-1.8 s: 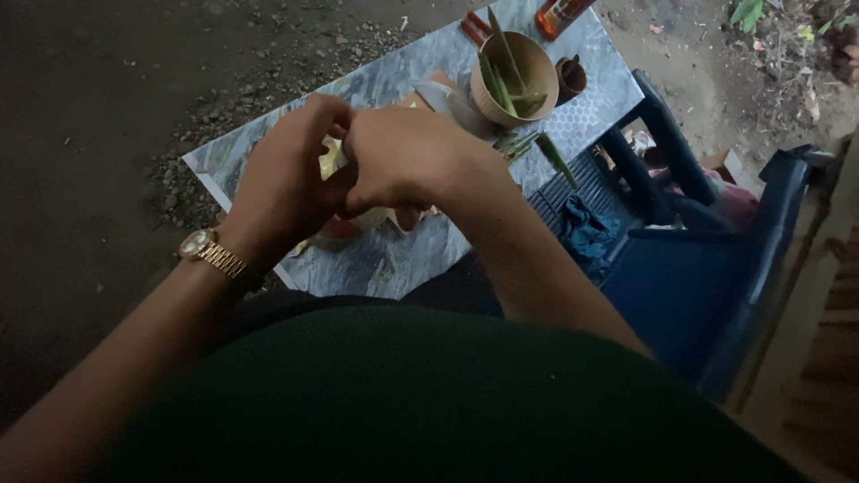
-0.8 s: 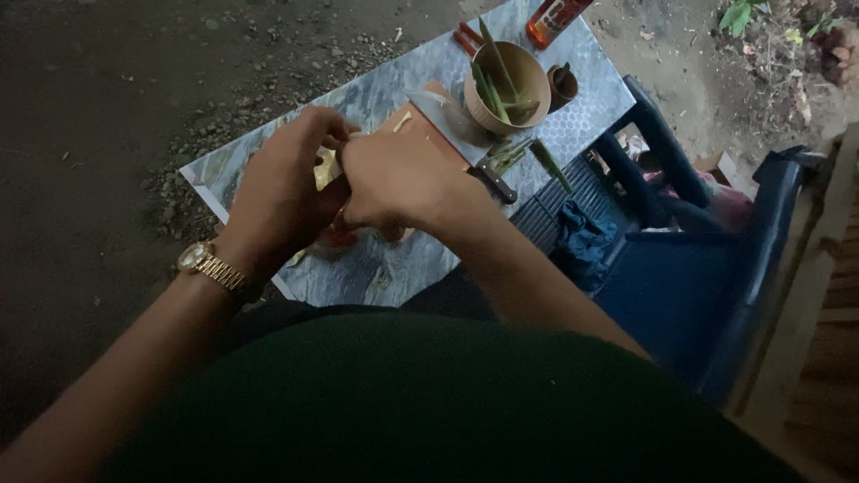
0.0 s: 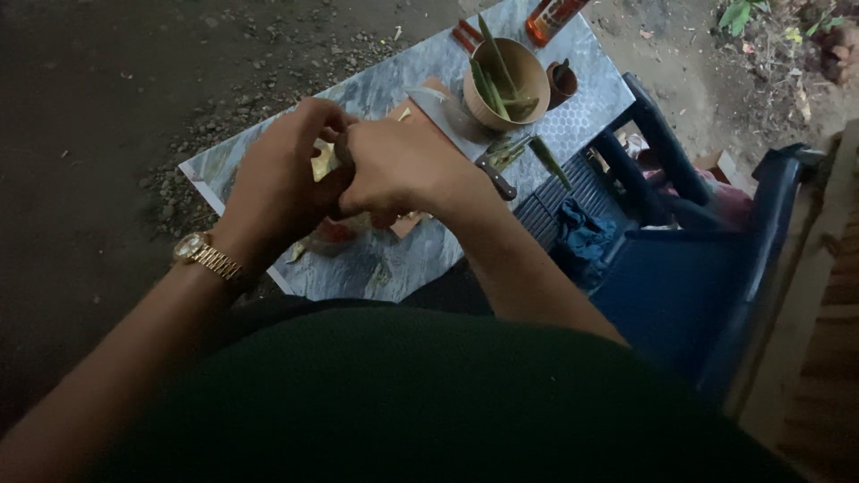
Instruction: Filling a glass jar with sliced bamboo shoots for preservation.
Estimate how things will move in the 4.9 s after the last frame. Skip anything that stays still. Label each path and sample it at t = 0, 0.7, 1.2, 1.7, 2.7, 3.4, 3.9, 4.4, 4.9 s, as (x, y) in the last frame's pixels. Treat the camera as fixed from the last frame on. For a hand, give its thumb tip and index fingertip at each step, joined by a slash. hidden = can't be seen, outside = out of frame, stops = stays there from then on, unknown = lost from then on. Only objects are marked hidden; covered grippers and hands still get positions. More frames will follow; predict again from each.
glass jar of bamboo shoots: (334, 208) (334, 206) (336, 208) (333, 210) (336, 200) (337, 203) (347, 201) (352, 193) (350, 178)
left hand: (357, 169)/(338, 122) (352, 174)/(337, 124) (357, 176)/(340, 127) (357, 183)/(343, 127) (359, 171)/(335, 132) (354, 165)/(335, 128) (361, 173)/(351, 139) (358, 177)/(353, 156) (362, 183)/(350, 132)
right hand: (343, 206)/(357, 183) (343, 226)/(369, 179) (344, 212)/(362, 168) (361, 218)/(386, 198) (351, 215)/(349, 172) (343, 216)/(345, 179) (364, 165)/(367, 141) (388, 200)/(404, 184) (395, 206)/(406, 194)

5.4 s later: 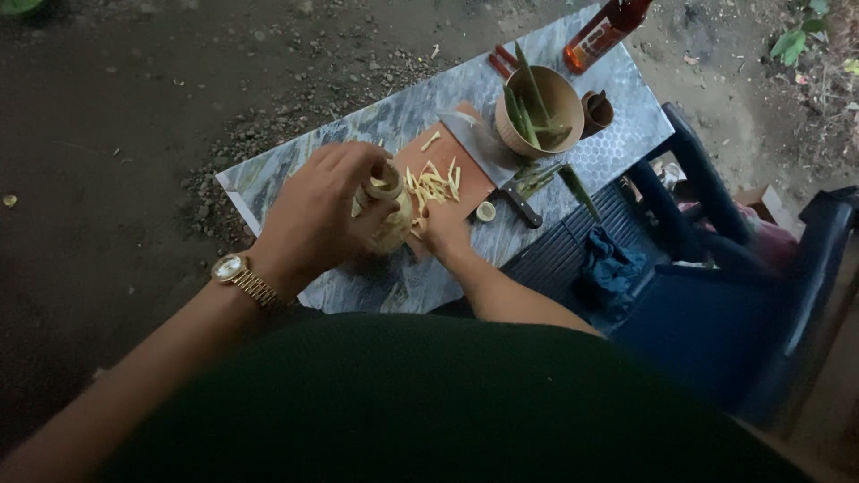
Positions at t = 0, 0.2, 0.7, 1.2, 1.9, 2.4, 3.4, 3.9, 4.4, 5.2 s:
glass jar of bamboo shoots: (380, 215) (381, 215) (381, 218) (379, 222) (379, 232) (375, 232) (374, 232) (369, 236) (377, 236) (376, 230)
bunch of bamboo shoot strips: hidden (423, 219) (434, 208) (452, 175) (397, 182) (376, 180) hidden hidden hidden hidden
left hand: (388, 214)/(383, 172) (387, 212)/(381, 171) (386, 212)/(381, 170) (391, 212)/(384, 180) (390, 214)/(386, 167) (391, 212)/(381, 164) (384, 210)/(377, 159) (381, 212)/(377, 163) (379, 214)/(382, 162) (390, 222)/(368, 155)
right hand: (418, 224)/(429, 216) (418, 218)/(431, 214) (427, 215)/(434, 213) (466, 171)/(456, 162) (410, 185)/(411, 173) (382, 191)/(391, 184) (391, 208)/(378, 193) (371, 216)/(407, 228) (376, 220)/(400, 217) (373, 227)/(389, 217)

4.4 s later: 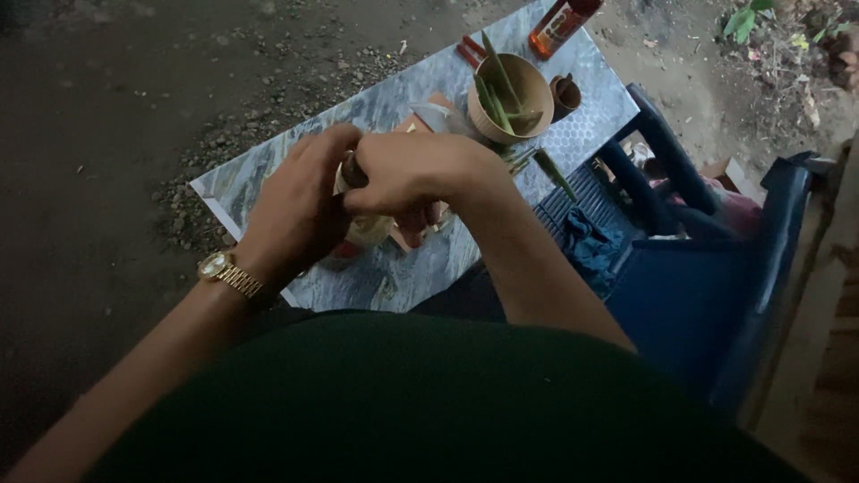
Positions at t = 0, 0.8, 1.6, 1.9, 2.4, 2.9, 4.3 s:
glass jar of bamboo shoots: (356, 217) (354, 211) (356, 199) (358, 197) (362, 200) (360, 201) (352, 213)
bunch of bamboo shoot strips: hidden hidden hidden hidden (413, 196) (425, 168) (366, 150)
left hand: (356, 196)/(355, 144) (367, 204)/(340, 137) (364, 193)/(347, 138) (365, 195)/(349, 138) (367, 194)/(353, 136) (370, 191)/(353, 137) (362, 177)/(355, 166)
right hand: (354, 203)/(378, 200) (352, 209)/(366, 200) (399, 215)/(416, 188) (396, 213)/(416, 196) (402, 212)/(422, 193) (418, 175)/(426, 170) (374, 152)/(371, 144)

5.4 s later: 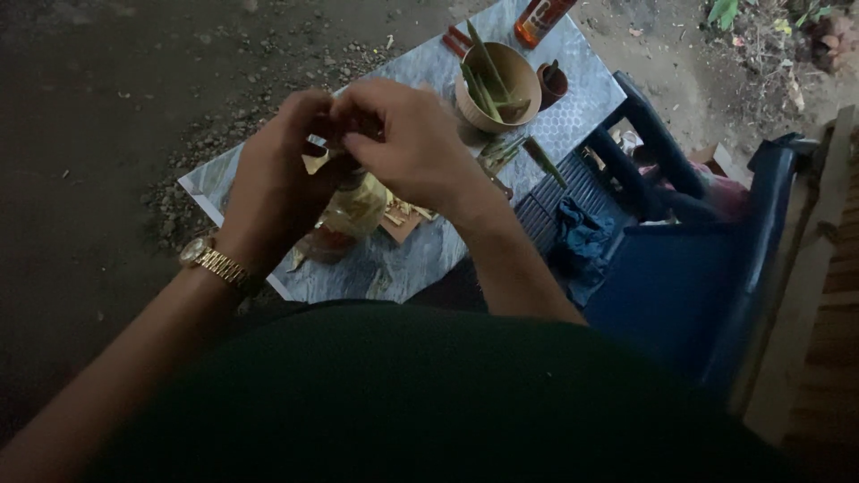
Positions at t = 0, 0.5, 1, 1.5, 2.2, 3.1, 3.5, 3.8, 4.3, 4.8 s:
left hand: (354, 166)/(335, 107) (356, 169)/(338, 133) (361, 192)/(357, 163) (366, 187)/(360, 160) (356, 171)/(349, 141) (357, 186)/(349, 142) (361, 172)/(342, 126) (360, 170)/(337, 124) (364, 174)/(342, 133) (366, 177)/(344, 140)
right hand: (344, 131)/(340, 114) (356, 139)/(354, 131) (357, 144)/(369, 127) (360, 136)/(374, 132) (362, 135)/(366, 134) (355, 167)/(354, 154) (358, 152)/(351, 131) (354, 154)/(360, 145) (395, 195)/(348, 160) (367, 212)/(349, 168)

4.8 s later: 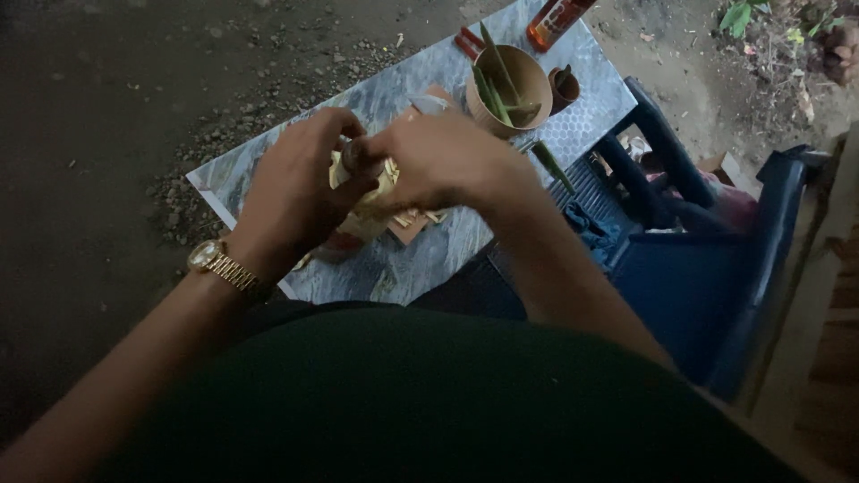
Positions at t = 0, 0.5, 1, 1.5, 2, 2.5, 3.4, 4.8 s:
left hand: (376, 175)/(355, 137) (373, 187)/(360, 145) (369, 184)/(359, 146) (376, 185)/(359, 141) (375, 184)/(361, 144) (366, 196)/(359, 150) (363, 189)/(356, 151) (369, 175)/(370, 156)
right hand: (376, 210)/(358, 165) (382, 216)/(384, 193) (386, 221)/(392, 207) (363, 217)/(364, 181) (384, 218)/(390, 188) (371, 229)/(370, 207) (364, 228)/(366, 207) (437, 157)/(440, 154)

